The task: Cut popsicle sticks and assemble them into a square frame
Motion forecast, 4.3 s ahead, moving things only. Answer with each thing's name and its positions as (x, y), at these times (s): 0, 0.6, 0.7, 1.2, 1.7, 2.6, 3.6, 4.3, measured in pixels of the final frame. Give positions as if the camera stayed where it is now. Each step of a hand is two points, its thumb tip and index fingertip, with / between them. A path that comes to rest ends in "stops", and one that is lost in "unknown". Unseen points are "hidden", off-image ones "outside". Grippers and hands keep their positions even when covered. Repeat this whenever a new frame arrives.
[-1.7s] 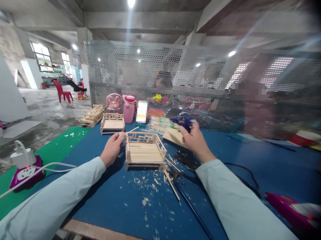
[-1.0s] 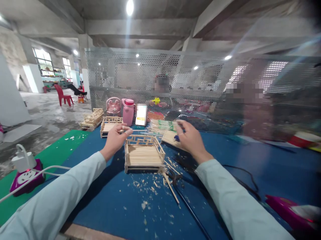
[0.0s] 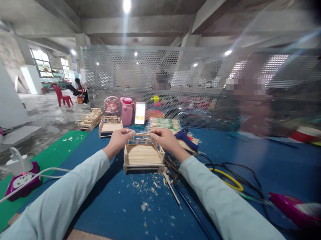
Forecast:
miniature wooden stick bench: (143, 155) (143, 155) (143, 155) (143, 155) (143, 155) (143, 155) (144, 146) (139, 148)
left hand: (135, 133)/(135, 133) (134, 132)/(133, 136) (135, 132)/(133, 137) (135, 131)/(133, 138) (136, 134)/(135, 134) (130, 128)/(131, 129) (120, 138)/(125, 133) (127, 143)/(121, 148)
right hand: (150, 134)/(148, 136) (151, 134)/(148, 137) (151, 134)/(149, 137) (150, 134)/(150, 139) (151, 137)/(149, 134) (153, 131)/(150, 128) (164, 146)/(162, 141) (155, 149)/(158, 148)

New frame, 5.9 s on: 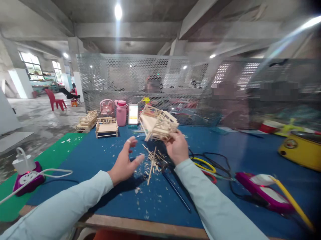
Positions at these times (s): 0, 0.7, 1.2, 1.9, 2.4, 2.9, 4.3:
miniature wooden stick bench: (158, 124) (138, 134) (135, 143) (134, 137) (129, 129) (130, 132) (150, 157)
left hand: (143, 157)/(137, 139) (123, 133)/(128, 138) unknown
right hand: (168, 134)/(171, 132) (156, 135)/(158, 130) (143, 144)/(144, 137) (142, 141)/(143, 134) (135, 154)/(131, 150) (137, 159)/(137, 155) (153, 143)/(152, 141)

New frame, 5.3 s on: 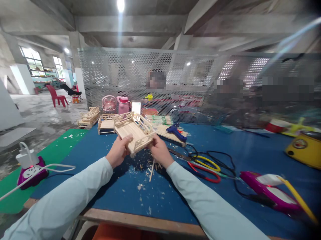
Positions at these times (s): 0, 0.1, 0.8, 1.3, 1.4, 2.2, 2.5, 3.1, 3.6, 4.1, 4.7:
miniature wooden stick bench: (134, 132) (138, 132) (135, 134) (129, 130) (131, 129) (124, 127) (133, 132) (140, 134) (132, 142) (141, 142) (154, 131)
left hand: (133, 136)/(132, 133) (135, 136)/(134, 135) (132, 136)/(135, 136) (133, 133)/(132, 130) (135, 135)/(132, 130) (126, 130)/(126, 128) (125, 130)/(130, 130) (126, 131)/(126, 142) (122, 127)/(121, 128) (125, 130)/(125, 128) (133, 137)/(134, 140)
right hand: (143, 143)/(143, 135) (147, 139)/(146, 135) (147, 139)/(146, 137) (133, 149)/(134, 156) (134, 149)/(135, 158) (161, 130)/(161, 142) (158, 148)/(152, 135) (153, 141)/(148, 140) (146, 146)/(137, 138) (154, 142)/(149, 142) (153, 141)/(150, 143)

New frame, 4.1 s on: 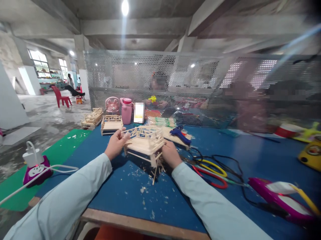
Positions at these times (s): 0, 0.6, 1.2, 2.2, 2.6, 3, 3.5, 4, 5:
miniature wooden stick bench: (144, 144) (157, 134) (143, 137) hidden hidden hidden (77, 134) stops
blue hot glue gun: (180, 135) (180, 135) (180, 135) (180, 135) (180, 135) (180, 135) (180, 135) (182, 132) (199, 142)
left hand: (128, 132)/(128, 130) (136, 139)/(137, 142) (130, 137)/(128, 139) unknown
right hand: (158, 145)/(152, 145) (157, 143)/(153, 145) (153, 142)/(151, 146) (149, 142)/(151, 145) (149, 141)/(153, 153) (147, 146)/(149, 150) (154, 145)/(149, 141) (182, 148)/(187, 138) (216, 156)/(205, 144)

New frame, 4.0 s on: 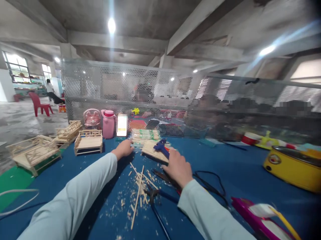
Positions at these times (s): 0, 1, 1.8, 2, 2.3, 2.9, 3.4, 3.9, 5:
blue hot glue gun: (162, 148) (180, 157) (180, 158) (182, 156) (188, 154) (179, 160) (177, 158) (177, 159) (179, 162)
flat wooden stick platform: (154, 151) (154, 151) (154, 151) (173, 160) (177, 154) (171, 166) stops
left hand: (133, 148)/(134, 144) (142, 147)/(141, 141) (124, 148)/(123, 149) (131, 148)/(133, 146) (159, 161)/(157, 159) (139, 142)/(139, 141) (141, 142)/(140, 140) (135, 142)/(135, 138) (121, 161)/(121, 162)
right hand: (164, 164)/(169, 152) (196, 171)/(185, 157) (196, 174)/(184, 159) (193, 171)/(187, 157) (194, 167)/(193, 154) (193, 173)/(185, 155) (183, 166)/(179, 156) (179, 167)/(174, 160) (146, 151)/(145, 155)

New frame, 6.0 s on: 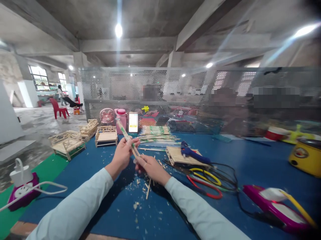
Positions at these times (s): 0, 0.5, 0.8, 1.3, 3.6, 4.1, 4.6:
long wooden stick: (148, 189) (148, 189) (148, 189) (148, 189) (149, 179) (152, 175) (120, 165)
bunch of plastic-wrapped wooden sticks: (129, 141) (127, 143) (131, 146) (129, 146) (111, 167) (103, 174) (111, 173)
left hand: (130, 138)/(131, 137) (127, 138)/(128, 138) (134, 141)/(134, 142) (129, 140)/(130, 139) (124, 139)/(120, 145) (120, 156)/(112, 160) (117, 144)/(116, 146)
right hand: (137, 156)/(136, 163) (135, 158)/(138, 165) (138, 159)/(142, 167) (135, 159)/(138, 172) (152, 158)/(155, 164) (149, 157)/(152, 163) (140, 142)/(139, 144)

